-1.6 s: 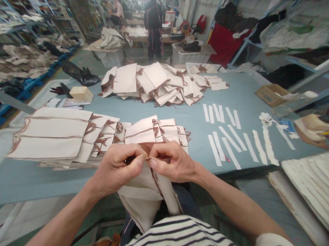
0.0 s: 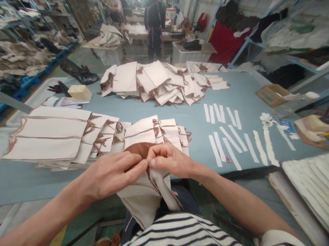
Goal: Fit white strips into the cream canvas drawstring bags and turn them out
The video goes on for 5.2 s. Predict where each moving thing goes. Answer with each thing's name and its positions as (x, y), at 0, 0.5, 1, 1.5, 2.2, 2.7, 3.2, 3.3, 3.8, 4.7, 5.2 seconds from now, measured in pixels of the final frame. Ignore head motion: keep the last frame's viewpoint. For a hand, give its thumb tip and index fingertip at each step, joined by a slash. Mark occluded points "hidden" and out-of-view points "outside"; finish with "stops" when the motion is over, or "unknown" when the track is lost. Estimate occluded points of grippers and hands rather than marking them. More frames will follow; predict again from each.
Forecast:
cream canvas bag with brown lining: (147, 186) (149, 184) (182, 176) (186, 181) (162, 198) (229, 183) (265, 177) (265, 179) (246, 182) (225, 183) (221, 183)
left hand: (133, 167)/(152, 165) (147, 160)/(142, 170) (186, 154)/(169, 171) (189, 153)/(171, 169) (138, 169)/(142, 168) (202, 156)/(209, 162) (233, 147)/(230, 163) (233, 148)/(231, 163) (224, 156)/(222, 174) (205, 157)/(206, 168) (195, 156)/(203, 162)
right hand: (149, 167)/(153, 168) (156, 161)/(156, 168) (184, 157)/(183, 162) (185, 158)/(187, 163) (157, 173)/(167, 172) (214, 164)/(220, 159) (248, 157)/(248, 153) (247, 157)/(249, 154) (231, 157)/(235, 157) (212, 158)/(215, 159) (207, 157)/(210, 157)

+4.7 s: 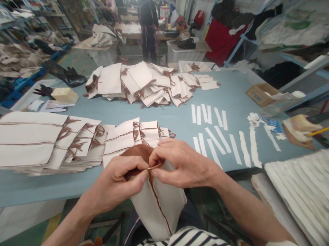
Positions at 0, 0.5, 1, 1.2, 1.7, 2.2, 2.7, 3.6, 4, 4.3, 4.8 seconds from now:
cream canvas bag with brown lining: (157, 197) (154, 196) (157, 207) (157, 211) (152, 217) (146, 224) (153, 217) (142, 234) (151, 211) outside outside
left hand: (145, 170)/(146, 180) (137, 168)/(144, 174) (135, 178)/(144, 177) (133, 182)/(144, 178) (136, 183)/(143, 182) (137, 186)/(143, 193) (144, 181)/(137, 193) (115, 199)/(100, 223) (119, 183)/(118, 192) (141, 206)/(153, 195) (160, 212)/(154, 224)
right hand: (153, 170)/(155, 171) (152, 169)/(152, 169) (150, 175)/(154, 178) (147, 176)/(152, 179) (155, 181)/(152, 183) (155, 188)/(155, 195) (153, 184)/(154, 189) (159, 224)/(172, 192) (148, 217)/(156, 183) (143, 240)/(146, 204) outside/(162, 200)

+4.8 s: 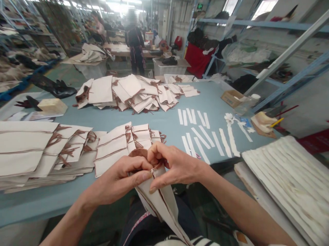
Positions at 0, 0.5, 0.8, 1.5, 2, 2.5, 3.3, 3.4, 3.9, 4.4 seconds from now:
cream canvas bag with brown lining: (159, 198) (153, 193) (153, 191) (154, 190) (161, 191) (158, 182) (146, 177) (144, 176) (142, 178) (142, 172)
left hand: (151, 172)/(148, 183) (147, 173)/(149, 184) (146, 173)/(148, 184) (147, 168)/(143, 186) (148, 172)/(147, 183) (151, 164)/(154, 174) (144, 165)/(139, 173) (142, 164)/(138, 172) (136, 169)/(133, 175) (137, 157)/(135, 165)
right hand: (146, 197)/(153, 164) (147, 183)/(156, 174) (150, 176)/(154, 174) (149, 176)/(154, 176) (156, 172)/(161, 171) (153, 166)/(159, 166) (148, 159)/(146, 163) (145, 158)/(144, 163) (144, 162)/(143, 164) (142, 159)/(145, 158)

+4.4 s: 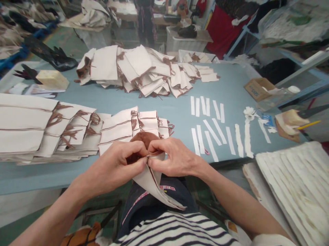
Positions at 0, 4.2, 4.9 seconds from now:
cream canvas bag with brown lining: (150, 178) (145, 172) (178, 197)
left hand: (145, 159)/(142, 168) (145, 146)/(142, 145) (172, 165)/(167, 170)
right hand: (151, 160)/(154, 159) (173, 133)/(174, 139) (177, 162)/(177, 151)

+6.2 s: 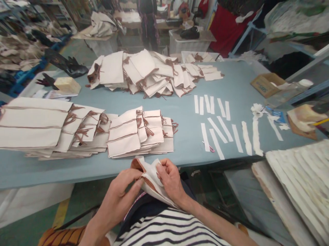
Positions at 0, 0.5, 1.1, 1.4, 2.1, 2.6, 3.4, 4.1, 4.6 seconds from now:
cream canvas bag with brown lining: (150, 181) (159, 161) (151, 154) (148, 158) (154, 156) (156, 154) (155, 172) (156, 177) (158, 183)
white strip: (157, 167) (171, 151) (156, 143) (153, 143) (160, 144) (161, 147) (170, 177) (175, 178) (179, 186)
left hand: (141, 179)/(146, 181) (152, 153)/(157, 159) (152, 143)/(158, 148) (147, 145)/(154, 147) (155, 146)/(158, 146) (157, 146)/(159, 152) (154, 157)/(157, 167) (158, 155)/(163, 167) (166, 163)/(163, 174)
right hand: (156, 163)/(158, 170) (171, 147)/(176, 154) (157, 140)/(164, 148) (153, 140)/(160, 148) (158, 139)/(161, 146) (161, 144)/(165, 151) (155, 157)/(167, 160) (159, 160)/(170, 162) (161, 165)/(169, 168)

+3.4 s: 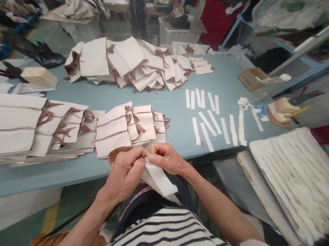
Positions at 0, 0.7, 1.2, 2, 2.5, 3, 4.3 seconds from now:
cream canvas bag with brown lining: (145, 174) (145, 180) (148, 187) (149, 165) (143, 171) (162, 188) (152, 179)
white strip: (160, 178) (166, 179) (170, 187) (157, 182) (164, 197) (163, 223) (152, 210)
left hand: (143, 158)/(147, 168) (147, 156)/(153, 168) (156, 165)/(154, 176) (146, 155)/(146, 164) (148, 156)/(152, 164) (147, 169)/(147, 185) (138, 166)/(145, 164)
right hand: (144, 159)/(158, 160) (148, 162)/(160, 162) (150, 168)/(159, 168) (161, 196)/(175, 203) (169, 161)/(166, 141) (142, 203)/(156, 170) (147, 168)/(156, 169)

